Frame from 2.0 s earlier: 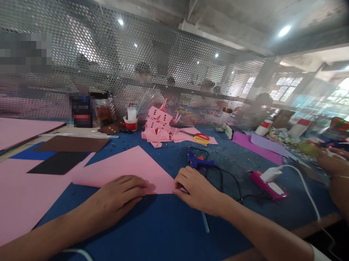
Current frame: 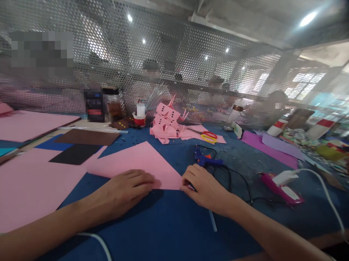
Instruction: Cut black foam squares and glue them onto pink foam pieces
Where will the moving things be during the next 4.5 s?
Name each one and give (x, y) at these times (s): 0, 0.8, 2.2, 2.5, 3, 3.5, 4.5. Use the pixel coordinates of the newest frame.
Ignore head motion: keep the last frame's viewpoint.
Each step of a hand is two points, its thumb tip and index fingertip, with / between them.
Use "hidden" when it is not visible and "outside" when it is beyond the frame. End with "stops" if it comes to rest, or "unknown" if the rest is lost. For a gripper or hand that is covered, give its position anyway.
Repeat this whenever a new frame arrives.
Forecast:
left hand: (147, 191)/(160, 187) (141, 192)/(157, 188) (130, 193)/(146, 186) (138, 184)/(140, 187) (139, 182)/(142, 181) (135, 185)/(142, 178) (130, 184)/(136, 163)

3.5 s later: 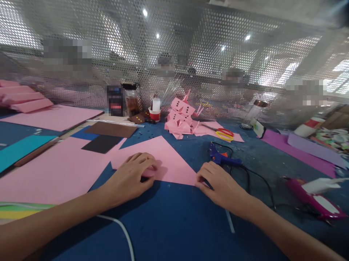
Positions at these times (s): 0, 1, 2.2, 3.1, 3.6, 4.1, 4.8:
left hand: (152, 176)/(158, 170) (147, 174)/(152, 156) (128, 171)/(134, 152) (117, 170)/(130, 152) (119, 168)/(131, 152) (117, 167)/(131, 154) (123, 164)/(131, 157)
right hand: (199, 183)/(201, 184) (199, 183)/(200, 184) (199, 183)/(201, 184) (198, 183)/(200, 184) (199, 183)/(200, 185) (200, 182)/(200, 184) (210, 182)/(201, 183)

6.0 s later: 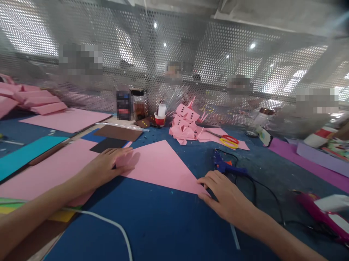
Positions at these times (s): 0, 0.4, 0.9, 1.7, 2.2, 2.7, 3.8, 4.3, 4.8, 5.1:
folded pink sheet: (161, 167) (161, 167) (150, 155) (172, 120) (169, 128) (169, 196) (169, 187) stops
left hand: (133, 164)/(135, 150) (131, 155)/(135, 149) (117, 148)/(120, 136) (135, 149)/(120, 111) (137, 133)/(143, 134) (144, 175)/(149, 173) (138, 189)/(151, 187) (140, 185)/(142, 185) (139, 185)/(145, 186) (138, 184)/(144, 186)
right hand: (202, 195)/(198, 185) (202, 194)/(199, 186) (197, 195)/(197, 182) (198, 135)/(209, 142) (215, 127)/(208, 128) (205, 193)/(191, 186) (213, 200)/(204, 199) unknown

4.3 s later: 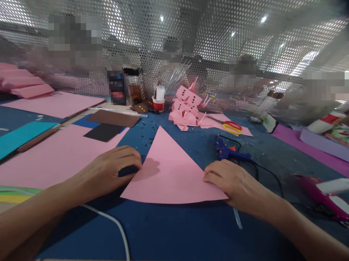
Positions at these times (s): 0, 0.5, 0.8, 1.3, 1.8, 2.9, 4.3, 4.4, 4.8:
folded pink sheet: (169, 174) (170, 174) (170, 173) (170, 169) (170, 163) (172, 156) stops
left hand: (139, 170)/(141, 171) (138, 171)/(144, 171) (137, 170)/(144, 171) (133, 169)/(142, 171) (136, 168)/(144, 170) (146, 164)/(143, 165) (163, 200)/(176, 171) (164, 200)/(176, 171) (164, 200)/(177, 174)

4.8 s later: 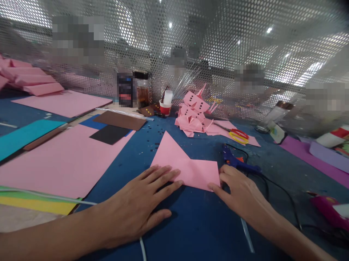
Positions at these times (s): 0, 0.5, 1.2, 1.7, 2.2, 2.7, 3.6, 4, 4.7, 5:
right hand: (212, 184)/(223, 190) (212, 183)/(223, 190) (212, 183)/(224, 189) (212, 183)/(223, 189) (212, 183)/(223, 187) (212, 186)/(207, 182) (197, 194)/(190, 190) (202, 197)/(196, 192) (213, 200)/(207, 195) (218, 199)/(213, 195)

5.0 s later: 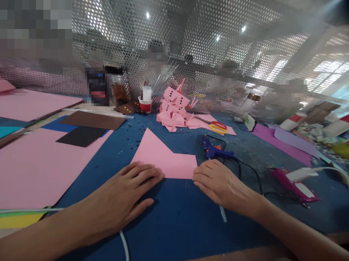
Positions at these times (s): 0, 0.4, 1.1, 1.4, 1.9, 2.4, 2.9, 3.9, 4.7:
left hand: (154, 200)/(168, 178) (153, 200)/(168, 179) (153, 198)/(168, 178) (155, 198)/(169, 179) (162, 175)/(163, 176) (163, 172)/(164, 173) (155, 174)/(164, 173) (144, 173)/(156, 163) (133, 174)/(148, 157)
right hand: (197, 184)/(194, 182) (203, 185)/(198, 183) (205, 186)/(201, 184) (207, 182)/(203, 182) (191, 179)/(188, 179) stops

